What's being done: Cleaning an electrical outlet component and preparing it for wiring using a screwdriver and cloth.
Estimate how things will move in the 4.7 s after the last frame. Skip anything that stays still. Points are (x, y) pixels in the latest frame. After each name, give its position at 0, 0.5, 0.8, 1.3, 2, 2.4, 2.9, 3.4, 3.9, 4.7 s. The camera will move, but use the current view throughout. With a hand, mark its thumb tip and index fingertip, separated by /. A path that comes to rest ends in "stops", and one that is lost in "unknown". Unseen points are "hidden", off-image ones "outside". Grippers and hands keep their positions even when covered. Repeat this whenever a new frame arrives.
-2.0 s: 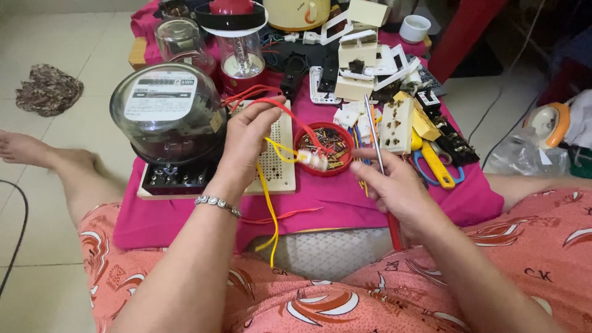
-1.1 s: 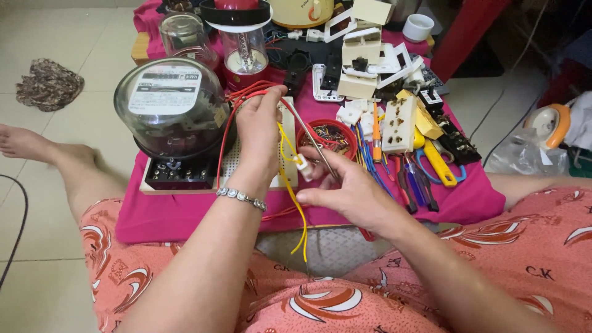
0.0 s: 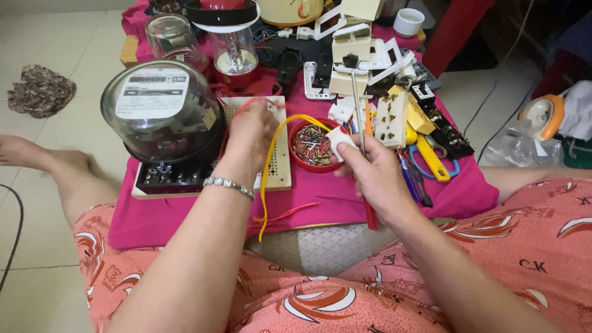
white plug with yellow wires: (340, 142) (348, 142) (347, 144) (347, 144) (355, 138) (346, 141) (346, 139) (341, 141) (300, 126) (302, 127)
long red-handled screwdriver: (363, 153) (373, 153) (373, 154) (372, 154) (377, 152) (377, 155) (378, 153) (376, 153) (375, 175) (369, 192)
long red wire: (252, 104) (273, 107) (272, 114) (278, 95) (275, 101) (265, 106) stops
left hand: (259, 97)/(268, 106) (250, 84)/(247, 90) (272, 117)/(263, 115) (259, 99)/(260, 95) (286, 116)/(287, 100) (333, 145)/(334, 126) (328, 143)/(330, 135) (335, 151)/(338, 128) (304, 135)/(300, 123) (302, 137)/(299, 128)
right hand: (342, 146)/(339, 145) (350, 145)/(350, 143) (350, 146)/(349, 143) (350, 147)/(349, 145) (355, 141)/(355, 138) (352, 146)/(353, 140) (367, 137)/(358, 134) (355, 146)/(355, 137) (364, 179)/(357, 156) (369, 195)/(360, 184)

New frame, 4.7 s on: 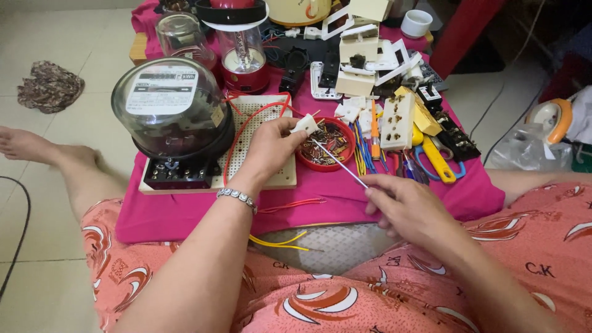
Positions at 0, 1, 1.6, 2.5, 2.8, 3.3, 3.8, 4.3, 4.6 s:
white plug with yellow wires: (305, 126) (305, 124) (309, 128) (310, 129) (303, 125) (304, 126) (303, 126) (308, 130) (314, 135)
long red-handled screwdriver: (372, 191) (356, 194) (359, 196) (366, 195) (359, 191) (364, 194) (364, 195) (365, 200) (368, 203)
right hand: (372, 195)/(362, 183) (353, 180)/(336, 175) (355, 185)/(339, 176) (357, 190)/(352, 182) (366, 193)/(351, 179) (362, 193)/(353, 170) (370, 191)/(354, 192) (368, 201)/(350, 209) (362, 208)/(359, 216)

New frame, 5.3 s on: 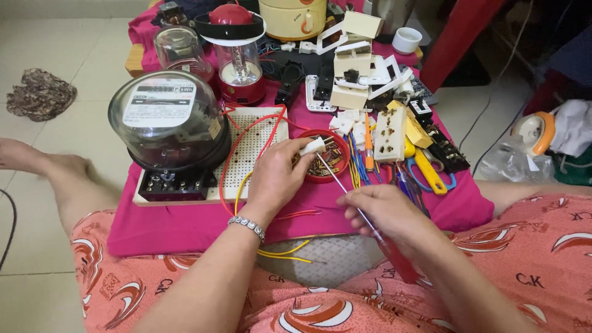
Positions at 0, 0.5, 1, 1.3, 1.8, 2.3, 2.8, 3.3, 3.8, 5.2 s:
long red-handled screwdriver: (364, 216) (364, 218) (359, 222) (360, 222) (365, 208) (374, 194) (378, 195) (385, 194) (382, 193) (405, 184)
left hand: (311, 158)/(313, 145) (311, 159)/(312, 146) (310, 161)/(313, 148) (311, 159)/(313, 147) (305, 156)/(309, 139) (306, 152)/(307, 136) (306, 155)/(311, 139) (306, 153)/(306, 138) (310, 144)/(300, 141) (312, 153)/(305, 143)
right hand: (349, 196)/(342, 205) (346, 196)/(346, 196) (341, 193)/(339, 192) (340, 188)/(332, 191) (343, 180)/(335, 184) (345, 175)/(342, 172) (349, 174)/(347, 173) (360, 173)/(355, 171) (364, 172)/(354, 162) (379, 162)/(378, 157)

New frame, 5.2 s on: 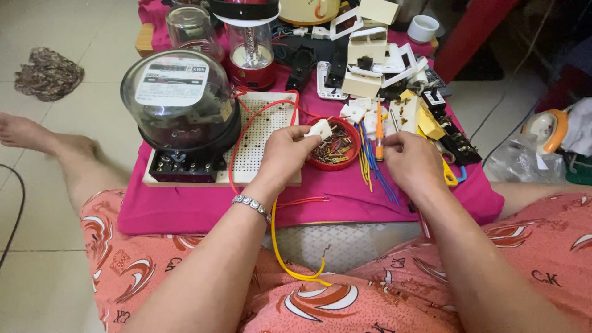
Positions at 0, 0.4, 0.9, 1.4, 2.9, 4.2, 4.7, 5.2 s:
long red-handled screwdriver: (412, 176) (406, 163) (401, 171) (388, 177) (381, 175) (377, 169) (375, 168) (403, 167)
small orange screwdriver: (379, 131) (380, 130) (364, 139) (355, 128) (351, 148) (344, 147) (344, 149) (367, 141)
right hand: (387, 152)/(385, 147) (380, 145)/(388, 136) (371, 152)/(380, 152) (362, 140)/(360, 137) (346, 155)/(344, 145) (341, 155)/(335, 144) (340, 156)/(334, 145) (370, 149)/(366, 136)

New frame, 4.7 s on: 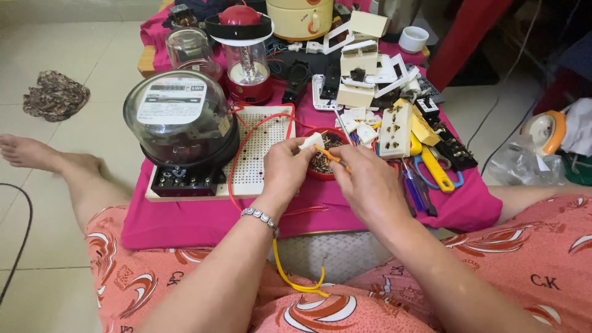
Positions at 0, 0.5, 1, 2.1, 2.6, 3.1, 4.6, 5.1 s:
white plug with yellow wires: (312, 142) (311, 142) (321, 151) (304, 138) (306, 136) (313, 139) (314, 129) (300, 128)
long red-handled screwdriver: (370, 178) (397, 176) (403, 179) (403, 180) (394, 180) (396, 181) (363, 180) (395, 163)
small orange screwdriver: (337, 161) (356, 155) (368, 154) (373, 146) (361, 148) (354, 144) (347, 145) (347, 145)
white plug cover: hidden hidden hidden hidden hidden hidden (333, 141) (388, 117)
left hand: (312, 150)/(307, 142) (315, 150)/(308, 145) (319, 156)/(318, 158) (299, 136)/(302, 146) (303, 137)/(303, 140) (307, 136)/(307, 139) (306, 135)/(307, 134) (293, 133)/(294, 131)
right hand: (335, 167)/(329, 156) (364, 160)/(359, 146) (372, 156)/(368, 146) (385, 153)/(379, 139) (371, 156)/(370, 142) (362, 152)/(372, 141) (328, 132)/(329, 141) (378, 122)/(397, 111)

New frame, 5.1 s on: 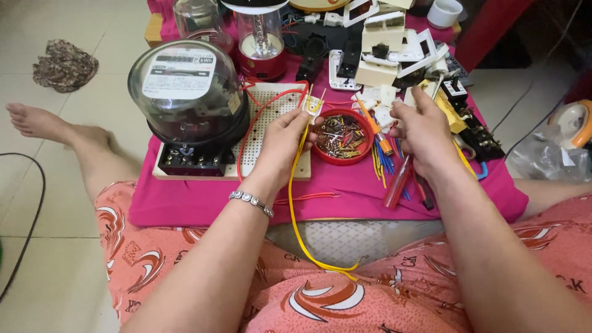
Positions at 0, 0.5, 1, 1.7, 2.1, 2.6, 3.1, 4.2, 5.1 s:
white plug with yellow wires: (313, 106) (313, 107) (317, 109) (305, 113) (300, 117) (301, 120) (298, 122) (298, 125) (302, 128)
long red-handled screwdriver: (413, 148) (387, 164) (363, 174) (354, 188) (349, 188) (349, 186) (373, 163) hidden (388, 140)
small orange screwdriver: (374, 125) (374, 125) (374, 125) (374, 125) (374, 125) (374, 125) hidden (373, 112) (318, 157)
white plug cover: (410, 98) (384, 117) stops
left hand: (305, 112)/(306, 110) (312, 115)/(307, 109) (313, 128)/(309, 109) (296, 105)/(301, 113) (287, 100)/(305, 104) (290, 106)/(304, 107) (282, 98)/(295, 101) (286, 101)/(301, 104) (296, 104)/(311, 109)
right hand: (398, 103)/(419, 92) (354, 134)/(348, 119) (334, 143)/(321, 115) (327, 148)/(308, 120) (322, 156)/(302, 127) (323, 157)/(303, 131) (349, 127)/(343, 100) (373, 122)/(378, 100) (325, 161)/(311, 132)

